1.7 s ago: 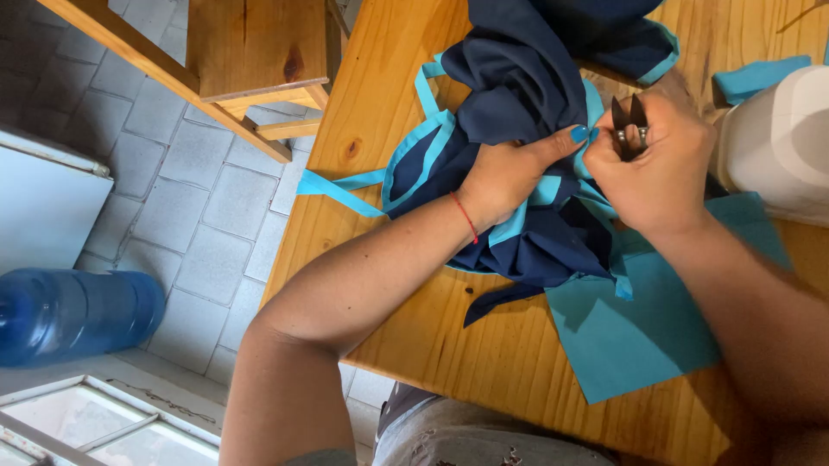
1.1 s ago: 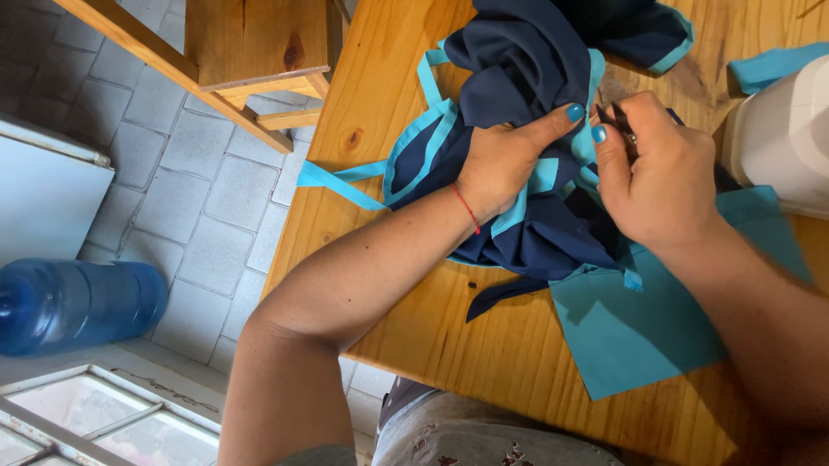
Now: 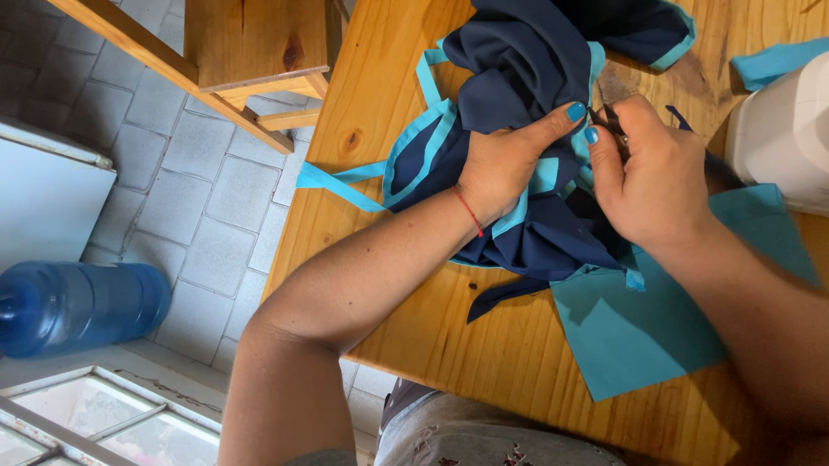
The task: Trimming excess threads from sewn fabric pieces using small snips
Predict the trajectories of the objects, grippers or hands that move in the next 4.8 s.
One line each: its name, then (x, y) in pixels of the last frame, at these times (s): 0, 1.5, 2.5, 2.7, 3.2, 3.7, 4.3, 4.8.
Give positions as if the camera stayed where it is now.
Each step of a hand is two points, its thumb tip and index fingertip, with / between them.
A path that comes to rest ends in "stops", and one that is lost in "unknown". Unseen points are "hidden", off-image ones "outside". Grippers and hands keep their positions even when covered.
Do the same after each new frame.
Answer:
small black thread snips: (614, 127) (653, 116) (645, 116) (647, 114) (618, 126) (614, 127) (628, 123) (616, 127)
right hand: (600, 131)/(609, 127) (622, 113)/(618, 102) (606, 110)/(611, 117) (599, 106)/(630, 121) (603, 129)/(613, 127) (600, 132)/(610, 131) (612, 122)/(624, 122) (602, 132)/(617, 138)

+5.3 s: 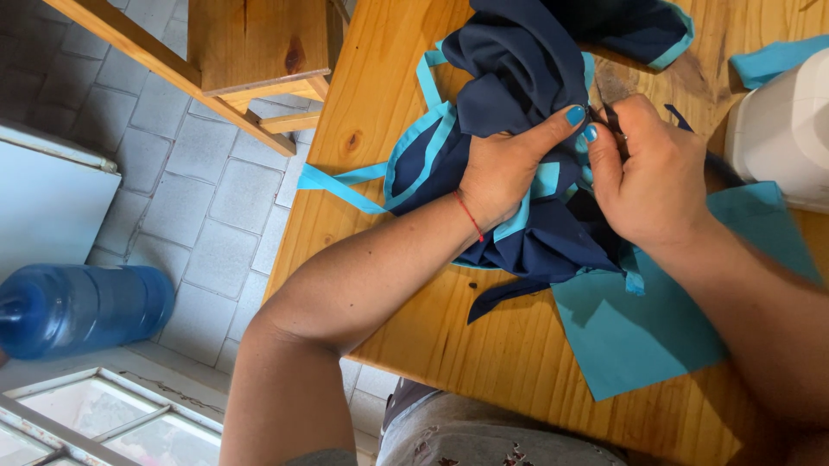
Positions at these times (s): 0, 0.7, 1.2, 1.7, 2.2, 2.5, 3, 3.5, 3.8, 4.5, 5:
small black thread snips: (613, 126) (618, 121) (605, 117) (649, 118) (631, 129) (630, 126) (633, 121) (610, 126) (606, 128) (608, 122) (647, 114)
left hand: (579, 114)/(577, 102) (580, 115)/(579, 97) (580, 117)/(572, 114) (582, 117)/(577, 107) (585, 115)/(577, 110) (580, 114)/(567, 93) (580, 117)/(576, 89) (569, 108)/(561, 98) (569, 107)/(567, 100) (577, 108)/(572, 97) (580, 119)/(573, 97)
right hand: (600, 129)/(609, 130) (602, 122)/(614, 125) (602, 130)/(636, 129) (611, 111)/(614, 107) (596, 127)/(601, 124) (606, 126)/(619, 137) (594, 120)/(611, 128) (598, 132)/(618, 136) (596, 135)/(615, 139) (596, 131)/(615, 126) (615, 109)/(621, 98)

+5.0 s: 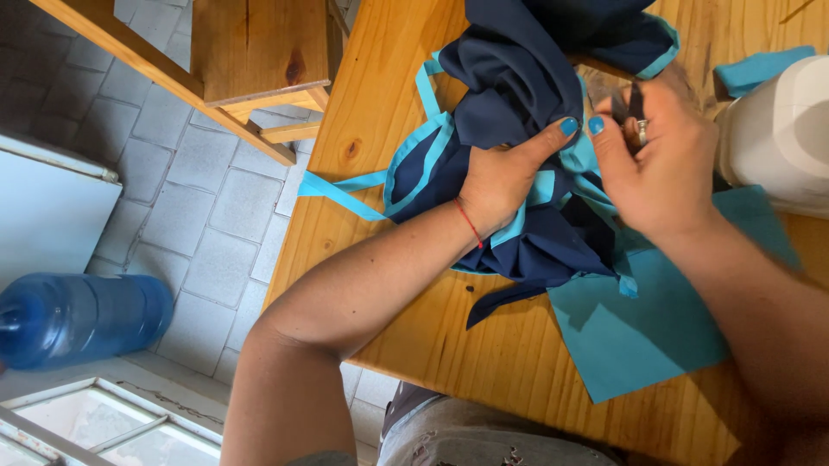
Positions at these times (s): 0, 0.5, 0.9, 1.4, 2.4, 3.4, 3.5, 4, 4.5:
small black thread snips: (635, 122) (617, 131) (619, 130) (626, 119) (597, 133) (638, 127) (630, 129) (627, 131) (623, 126)
right hand: (604, 117)/(609, 107) (584, 132)/(592, 148) (595, 133)/(607, 150) (599, 120)/(626, 106) (586, 142)/(602, 139) (597, 122)/(599, 108) (595, 125)/(590, 116) (606, 135)/(600, 131) (595, 125)/(604, 126)

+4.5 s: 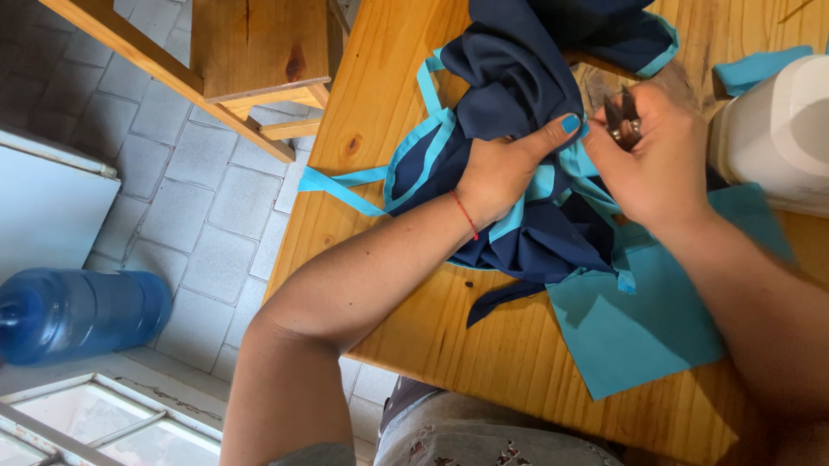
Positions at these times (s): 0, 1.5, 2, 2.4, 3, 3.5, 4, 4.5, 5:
small black thread snips: (623, 124) (605, 135) (599, 133) (596, 133) (628, 127) (622, 133) (631, 130) (630, 127) (619, 126)
left hand: (572, 121)/(561, 97) (568, 116)/(563, 110) (570, 126)/(565, 119) (570, 126)/(563, 130) (566, 122)/(558, 104) (575, 118)/(565, 126) (572, 118)/(566, 141) (569, 116)/(572, 123) (573, 117)/(581, 119)
right hand: (595, 123)/(604, 124) (590, 138)/(605, 146) (589, 142)/(602, 147) (585, 145)/(599, 147) (587, 130)/(589, 120) (593, 132)/(588, 135) (601, 126)/(600, 129) (605, 128)/(601, 130) (577, 126)/(593, 145)

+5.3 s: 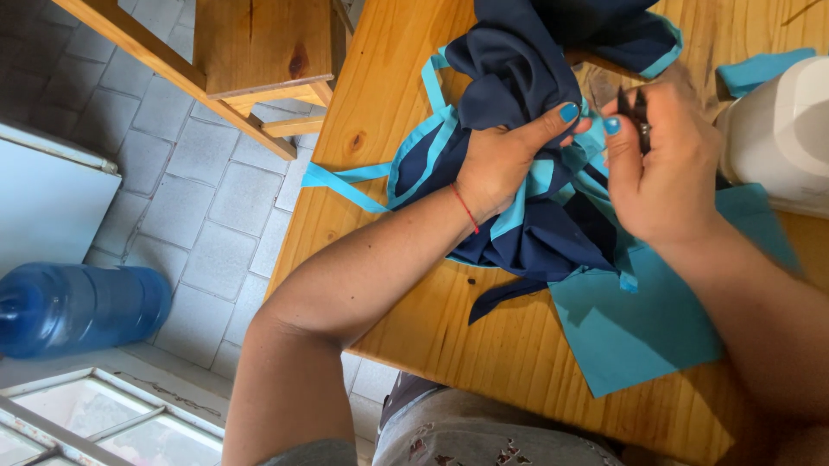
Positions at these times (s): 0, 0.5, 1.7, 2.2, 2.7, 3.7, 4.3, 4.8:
small black thread snips: (636, 122) (615, 132) (614, 135) (664, 96) (640, 125) (643, 111) (613, 132) (613, 130)
left hand: (574, 107)/(571, 116) (566, 107)/(567, 110) (580, 118)/(576, 115) (576, 123)/(569, 102) (584, 122)/(553, 141) (569, 109)/(566, 95) (572, 111)/(572, 106) (573, 116)/(573, 104)
right hand: (623, 117)/(614, 109) (601, 137)/(616, 135) (598, 135)/(616, 133) (637, 91)/(652, 94) (602, 122)/(598, 128) (638, 112)/(631, 94) (599, 136)/(616, 145) (600, 134)/(614, 142)

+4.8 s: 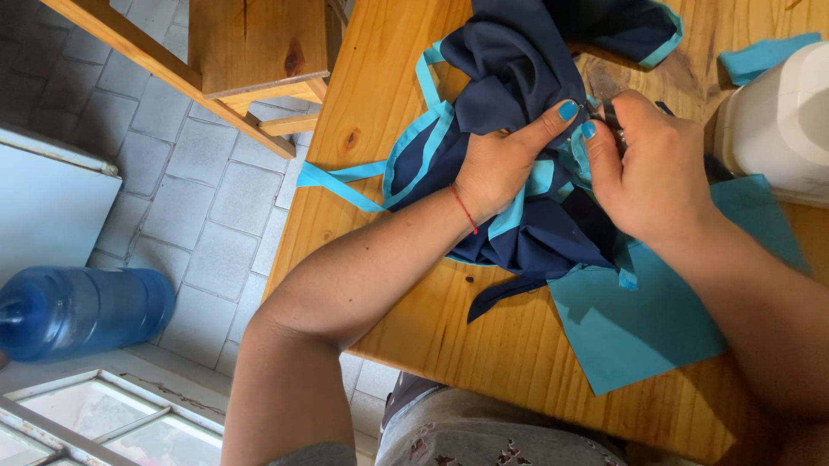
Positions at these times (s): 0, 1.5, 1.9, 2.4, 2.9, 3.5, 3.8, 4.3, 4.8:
small black thread snips: (611, 123) (640, 112) (650, 107) (641, 113) (612, 128) stops
left hand: (569, 109)/(569, 97) (579, 109)/(576, 113) (568, 101)/(563, 82) (576, 107)/(573, 120) (567, 99)/(570, 100) stops
right hand: (597, 127)/(612, 135) (587, 107)/(603, 120) (606, 107)/(612, 115) (599, 111)/(606, 114) (600, 127)/(607, 121) (592, 127)/(601, 123) (589, 133)/(600, 125) (591, 131)/(600, 127) (593, 123)/(601, 122)

